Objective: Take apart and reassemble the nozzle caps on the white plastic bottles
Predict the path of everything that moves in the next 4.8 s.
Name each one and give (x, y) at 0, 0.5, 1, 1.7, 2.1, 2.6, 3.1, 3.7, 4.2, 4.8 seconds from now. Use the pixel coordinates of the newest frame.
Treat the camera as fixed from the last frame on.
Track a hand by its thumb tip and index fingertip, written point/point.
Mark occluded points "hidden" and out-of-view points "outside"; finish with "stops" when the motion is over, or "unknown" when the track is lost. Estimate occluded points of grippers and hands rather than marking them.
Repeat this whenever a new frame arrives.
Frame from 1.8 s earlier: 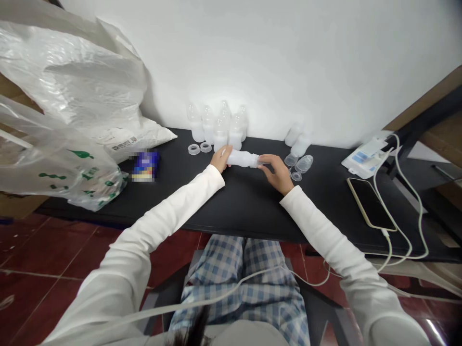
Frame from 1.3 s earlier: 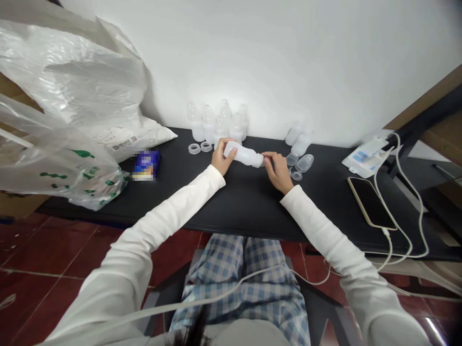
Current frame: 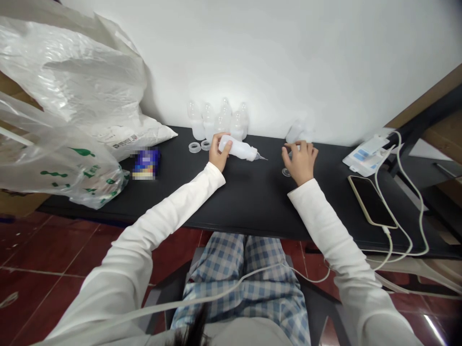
white plastic bottle with nozzle: (238, 148) (237, 147) (239, 151) (244, 156) (249, 160) (261, 156) (261, 144) (259, 130) stops
clear dome cap: (288, 154) (282, 144) (264, 155) (264, 157) (273, 162) (282, 153) (272, 131) (263, 117) (259, 115) (259, 115)
left hand: (232, 141)/(229, 136) (226, 136)/(225, 140) (234, 140)/(226, 143) (234, 141)/(233, 151) (247, 153)/(240, 150) (256, 166)/(253, 153) (261, 155)/(255, 149) (263, 139)/(255, 141) (264, 152)/(256, 152) (201, 159)/(198, 154)
right hand: (282, 149)/(283, 148) (288, 145)/(289, 134) (265, 159)/(268, 151) (262, 162)/(259, 153) (274, 154)/(266, 161) (293, 144)/(281, 147) (273, 156)/(268, 154) (276, 156)/(271, 157) (278, 159)/(277, 159) (284, 164)/(277, 166)

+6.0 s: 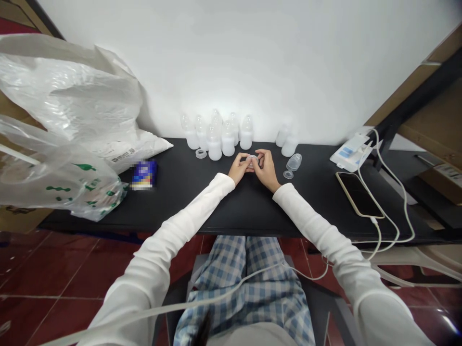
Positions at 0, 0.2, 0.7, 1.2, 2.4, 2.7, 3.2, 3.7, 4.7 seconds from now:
right hand: (253, 159)/(255, 153) (253, 160)/(253, 161) (252, 160)/(254, 162) stops

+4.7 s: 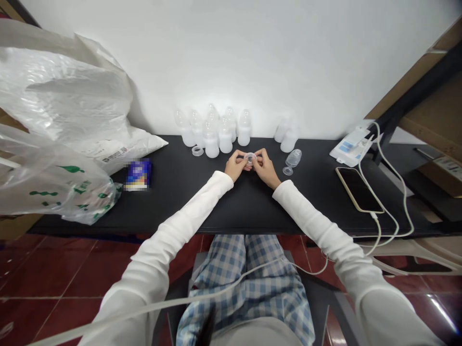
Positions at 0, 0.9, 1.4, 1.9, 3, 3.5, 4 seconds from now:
translucent screw ring: (250, 158) (250, 158) (250, 159) (251, 160) (247, 154) (264, 151) (297, 147)
clear silicone nozzle: (250, 160) (250, 159) (250, 160) (251, 161) (248, 151) (269, 150) (300, 148)
right hand: (250, 156)/(255, 158) (250, 158)/(254, 158) (250, 158)/(255, 160) (249, 158)/(256, 161) (253, 156)/(256, 153) (266, 148)/(269, 151) (298, 143)/(297, 143)

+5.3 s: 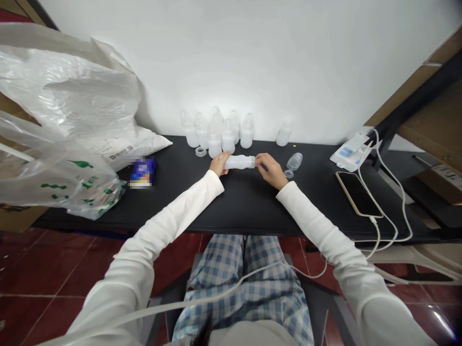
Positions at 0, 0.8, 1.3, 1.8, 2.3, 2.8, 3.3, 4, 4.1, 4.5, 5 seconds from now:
translucent screw ring: (253, 162) (253, 162) (256, 161) (261, 164) (257, 164) (255, 154) (258, 154) (262, 163) (261, 164) (263, 160) (246, 132)
clear silicone nozzle: (258, 162) (258, 162) (261, 162) (265, 165) (263, 167) (261, 154) (264, 153) (266, 157) (267, 158) (268, 160) hidden
white plastic bottle: (239, 162) (238, 159) (240, 159) (246, 163) (244, 159) (240, 154) (243, 156) (249, 166) (249, 166) (250, 161) (245, 143)
clear dome cap: (296, 161) (296, 161) (296, 161) (296, 161) (296, 161) (293, 159) (281, 152) (267, 160) (267, 163) (270, 159) (247, 125)
left hand: (233, 148)/(231, 158) (235, 151)/(231, 152) (240, 155)/(234, 152) (244, 172)/(240, 160) (235, 159)/(239, 158) (236, 159)/(237, 150) (240, 163)/(240, 149) (249, 159)/(245, 168) (251, 168)/(246, 166) (252, 169)/(249, 155) (251, 152)/(241, 150)
right hand: (257, 164)/(254, 167) (255, 162)/(253, 159) (255, 168)/(253, 157) (258, 164)/(255, 164) (267, 149)/(267, 160) (290, 154)/(294, 153) (285, 144)/(277, 147) (271, 152)/(262, 158) (269, 152)/(262, 160) (275, 150)/(267, 152) (279, 175)/(278, 176)

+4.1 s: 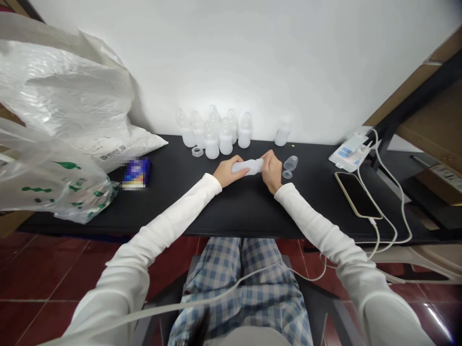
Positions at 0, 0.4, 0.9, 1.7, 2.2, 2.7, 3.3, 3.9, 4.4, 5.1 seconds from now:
translucent screw ring: (259, 165) (261, 161) (244, 131) (243, 133) (239, 132) stops
white plastic bottle: (246, 167) (248, 162) (243, 143) (242, 144) (239, 142) stops
clear dome cap: (265, 163) (268, 160) (244, 124) (244, 126) (239, 125) stops
translucent screw ring: (197, 151) (197, 151) (197, 151) (197, 151) (197, 151) (197, 151) (195, 152) (243, 158) (251, 158) (250, 159)
clear silicone nozzle: (287, 174) hidden hidden (285, 172) (275, 169) (257, 154) (253, 158) (247, 163) (252, 159) (250, 160)
left hand: (249, 169)/(243, 167) (250, 170)/(247, 155) (248, 152)/(239, 150) (248, 152)/(235, 153) (250, 165)/(249, 156) (216, 154)/(216, 143) (199, 157)/(197, 152) (239, 149)/(237, 156) (252, 153)/(247, 155) (251, 156)/(246, 157)
right hand: (268, 152)/(260, 160) (273, 150)/(265, 152) (277, 175)/(276, 177) (285, 175)/(282, 171) (275, 173)/(271, 169) (258, 153)/(256, 149) (254, 157)/(255, 154) (249, 161)/(247, 158) (254, 156)/(256, 154) (250, 156)/(249, 159)

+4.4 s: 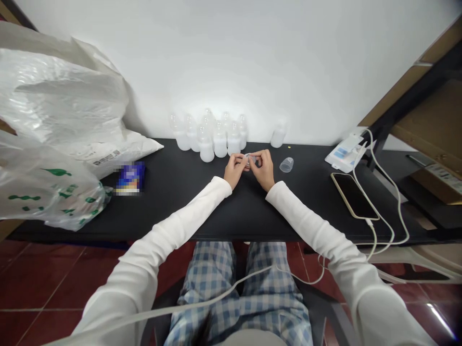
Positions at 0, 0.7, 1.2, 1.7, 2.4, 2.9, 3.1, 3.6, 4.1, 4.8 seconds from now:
translucent screw ring: (246, 161) (245, 162) (245, 163) (246, 161) (245, 162) (244, 163) (245, 162) (246, 162) (245, 162) (262, 151)
clear silicone nozzle: (248, 161) (246, 163) (245, 164) (246, 162) (245, 163) (245, 163) (245, 162) (246, 162) (246, 162) (268, 151)
left hand: (248, 156)/(243, 158) (247, 158)/(242, 159) (245, 162)/(241, 162) (247, 165)/(242, 159) (245, 166)/(240, 161) (244, 164)/(239, 161) (244, 165)/(239, 160) (248, 163)/(241, 161) (248, 159)/(240, 160) (251, 162)/(253, 153)
right hand: (250, 158)/(252, 156) (246, 159)/(246, 161) (244, 161)/(245, 162) (246, 161)/(244, 159) (244, 162)/(243, 159) (245, 163)/(242, 159) (244, 162)/(244, 160) (244, 161)/(246, 160) (244, 161)/(247, 159) (264, 148)/(270, 148)

